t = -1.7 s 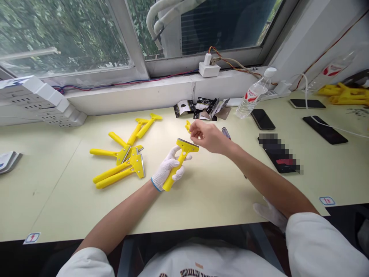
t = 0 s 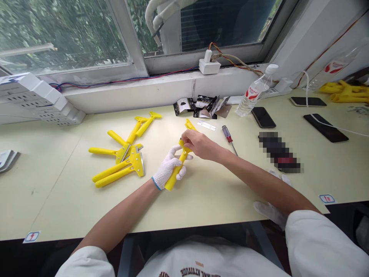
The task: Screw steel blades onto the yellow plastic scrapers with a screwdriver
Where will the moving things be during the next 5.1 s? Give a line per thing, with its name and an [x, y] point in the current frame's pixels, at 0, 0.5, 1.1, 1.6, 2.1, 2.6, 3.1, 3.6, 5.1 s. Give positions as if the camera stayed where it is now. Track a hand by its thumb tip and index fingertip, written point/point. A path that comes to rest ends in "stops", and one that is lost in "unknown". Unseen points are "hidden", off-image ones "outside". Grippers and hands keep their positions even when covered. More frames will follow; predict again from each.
red and purple screwdriver: [231, 142] [234, 147] [224, 111] [217, 115] stops
right hand: [187, 144]/[186, 144] [217, 131]/[227, 131] [234, 86]/[229, 93] [225, 94]/[222, 99] [226, 96]/[225, 102] [228, 94]/[227, 100] [230, 96]/[227, 98] stops

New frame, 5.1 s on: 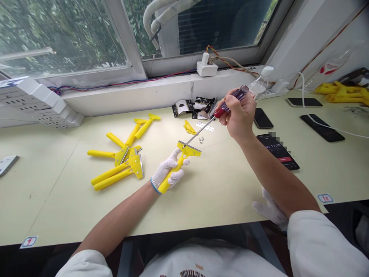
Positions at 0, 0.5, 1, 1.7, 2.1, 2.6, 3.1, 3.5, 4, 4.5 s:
red and purple screwdriver: [216, 115] [215, 116] [214, 117] [208, 124] [225, 132] [221, 146] stops
small metal screw: [184, 146] [184, 146] [185, 146] [185, 149] [244, 151] [244, 151] [244, 151] hidden hidden hidden
right hand: [227, 96]/[225, 99] [226, 96]/[224, 101] [223, 97]/[220, 101] [212, 110]/[211, 109] [216, 112]/[223, 112] [227, 136]/[234, 135] [246, 150]/[247, 144] [245, 158]/[244, 153] [237, 145]/[233, 145] [188, 147]/[188, 151]

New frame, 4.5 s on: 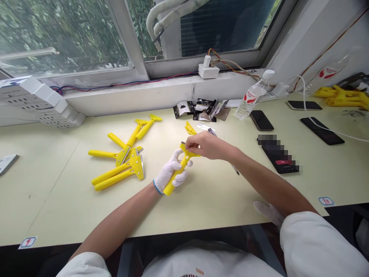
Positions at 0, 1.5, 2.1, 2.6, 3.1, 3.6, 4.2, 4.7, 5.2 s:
red and purple screwdriver: [228, 158] [228, 158] [227, 115] [214, 123] [215, 123] [209, 126] [206, 131] [210, 131] [210, 129]
small metal screw: hidden hidden [189, 140] [184, 145] [184, 145] [183, 147] [184, 147] stops
right hand: [190, 148]/[189, 152] [197, 139]/[204, 139] [223, 112]/[224, 112] [210, 124]/[209, 125] [209, 125]/[208, 126] [201, 132]/[205, 121] [206, 133]/[204, 133] [218, 126]/[218, 127] [212, 124]/[217, 123]

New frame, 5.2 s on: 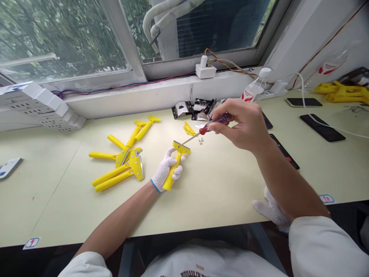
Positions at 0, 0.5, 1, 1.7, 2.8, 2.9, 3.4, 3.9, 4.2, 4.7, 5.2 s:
red and purple screwdriver: [205, 129] [205, 130] [206, 132] [205, 135] [206, 136] [204, 137] [206, 136] [207, 137] [207, 135] [205, 135] [209, 132]
right hand: [207, 124]/[213, 123] [213, 127]/[209, 125] [215, 130]/[215, 131] [210, 134]/[212, 128] [208, 130]/[212, 130] [207, 132]/[210, 129] [213, 138]/[212, 132] [215, 136]/[218, 133] [211, 126]/[216, 125] [212, 134]/[210, 133] [218, 130]/[214, 132]

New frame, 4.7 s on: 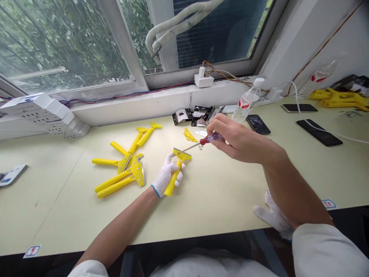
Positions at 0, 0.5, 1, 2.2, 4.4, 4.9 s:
yellow plastic scraper: [176, 170] [179, 171] [180, 171] [129, 185] [125, 192] [125, 192]
red and purple screwdriver: [204, 141] [206, 137] [208, 131] [226, 153] [227, 157] [227, 157]
yellow plastic scraper: [149, 133] [149, 133] [149, 133] [149, 133] hidden [189, 166]
left hand: [179, 168]/[178, 155] [180, 170]/[180, 156] [183, 172]/[183, 154] [128, 192]/[135, 182] unknown
right hand: [210, 140]/[209, 139] [216, 136]/[213, 138] [215, 119]/[217, 109] [216, 138]/[221, 135] [216, 129]/[218, 130] [208, 136]/[209, 136]

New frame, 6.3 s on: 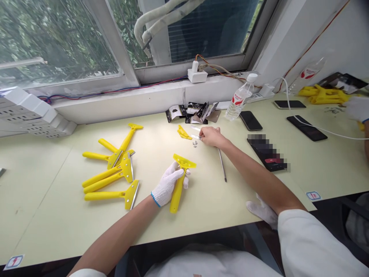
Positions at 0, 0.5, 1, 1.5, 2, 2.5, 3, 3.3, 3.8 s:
yellow plastic scraper: [180, 181] [179, 181] [178, 185] [179, 185] [177, 188] [176, 190] stops
steel blade: [198, 138] [194, 140] [185, 162] [186, 163] [185, 167] [185, 169] [185, 168] [185, 169] [183, 171]
left hand: [185, 170]/[188, 165] [183, 168]/[184, 165] [185, 169]/[185, 168] [185, 171]/[187, 169] [187, 171]/[187, 174] [187, 173]/[185, 184] [188, 174]/[185, 186] [187, 172]/[190, 179] [185, 171]/[185, 180]
right hand: [204, 138]/[201, 138] [197, 144]/[195, 143] [188, 164]/[185, 161] [190, 165]/[187, 162] [189, 170]/[187, 166] [190, 172]/[187, 169] [190, 171]/[187, 168] [189, 172]/[186, 169] [189, 154]/[191, 154]

